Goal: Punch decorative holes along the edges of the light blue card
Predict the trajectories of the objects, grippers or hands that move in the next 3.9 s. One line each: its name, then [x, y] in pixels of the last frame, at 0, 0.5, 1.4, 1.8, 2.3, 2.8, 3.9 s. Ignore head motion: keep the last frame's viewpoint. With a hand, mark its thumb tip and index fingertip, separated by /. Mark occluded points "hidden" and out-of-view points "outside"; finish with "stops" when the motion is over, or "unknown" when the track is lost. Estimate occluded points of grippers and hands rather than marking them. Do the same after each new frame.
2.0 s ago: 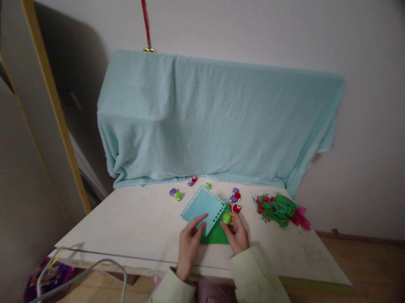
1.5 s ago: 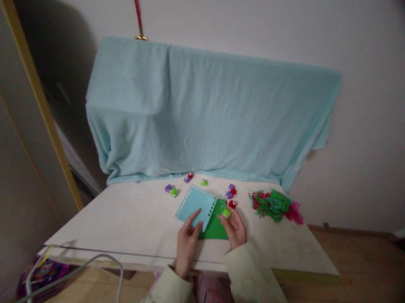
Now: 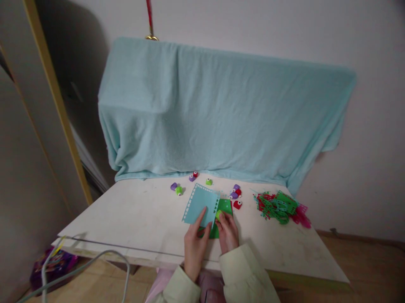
right hand: [222, 215]/[222, 212] [223, 215]/[222, 213] [216, 218]/[218, 211] [213, 218]/[215, 212] [214, 219]/[215, 214] stops

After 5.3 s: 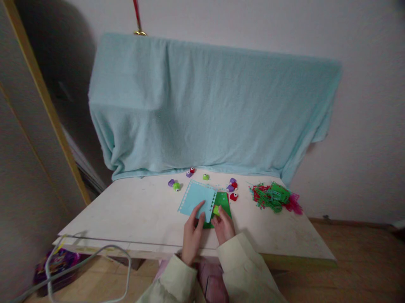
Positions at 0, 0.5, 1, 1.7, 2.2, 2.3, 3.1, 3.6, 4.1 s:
light blue card: [197, 200] [197, 200] [197, 202] [199, 202] [202, 212] stops
lime green craft punch: [216, 210] [249, 204] [267, 202] [228, 217] [235, 215] [235, 216] [237, 216] [235, 219] outside
left hand: [205, 214]/[204, 203] [203, 214]/[203, 203] [203, 213]/[203, 202] [205, 214]/[205, 204] [187, 238]/[198, 227] [196, 255]/[205, 249] outside [189, 301]/[194, 293] unknown
right hand: [220, 208]/[217, 209] [252, 201]/[248, 201] [264, 205]/[265, 199] [225, 217]/[225, 214] [240, 213]/[236, 214] [241, 212]/[236, 213] [242, 212]/[237, 214] [238, 217]/[235, 218] outside/[204, 302]

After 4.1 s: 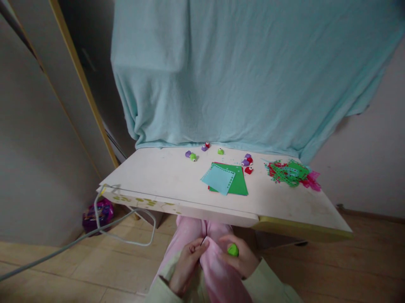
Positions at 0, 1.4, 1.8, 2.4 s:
lime green craft punch: [233, 250] [238, 243] [237, 243] [235, 241]
right hand: [221, 254]/[220, 246] [225, 250]/[227, 251] stops

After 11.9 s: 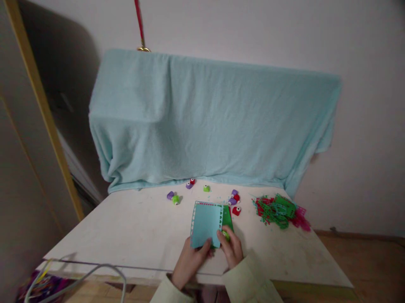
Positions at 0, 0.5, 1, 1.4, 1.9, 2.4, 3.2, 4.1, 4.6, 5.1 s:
right hand: [219, 233]/[218, 234] [223, 229]/[224, 226] [227, 229]/[222, 235] [226, 228]/[222, 234] [219, 232]/[219, 235] [227, 229]/[221, 240] [218, 234]/[219, 236] [216, 238]/[218, 241] [216, 238]/[218, 242] [217, 239]/[219, 244]

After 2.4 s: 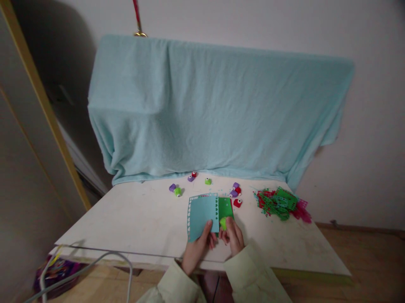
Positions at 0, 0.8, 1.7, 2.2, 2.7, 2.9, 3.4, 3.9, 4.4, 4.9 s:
light blue card: [203, 215] [204, 216] [209, 217] [211, 217] [211, 218] [211, 218] [211, 219] [209, 214] stops
right hand: [228, 220]/[222, 230] [219, 225]/[220, 227] [217, 228]/[220, 231] [217, 228]/[219, 232] [218, 229]/[220, 234] [218, 229]/[222, 236] [219, 229]/[222, 237] [219, 227]/[221, 233] [225, 222]/[223, 228] [218, 228]/[219, 234]

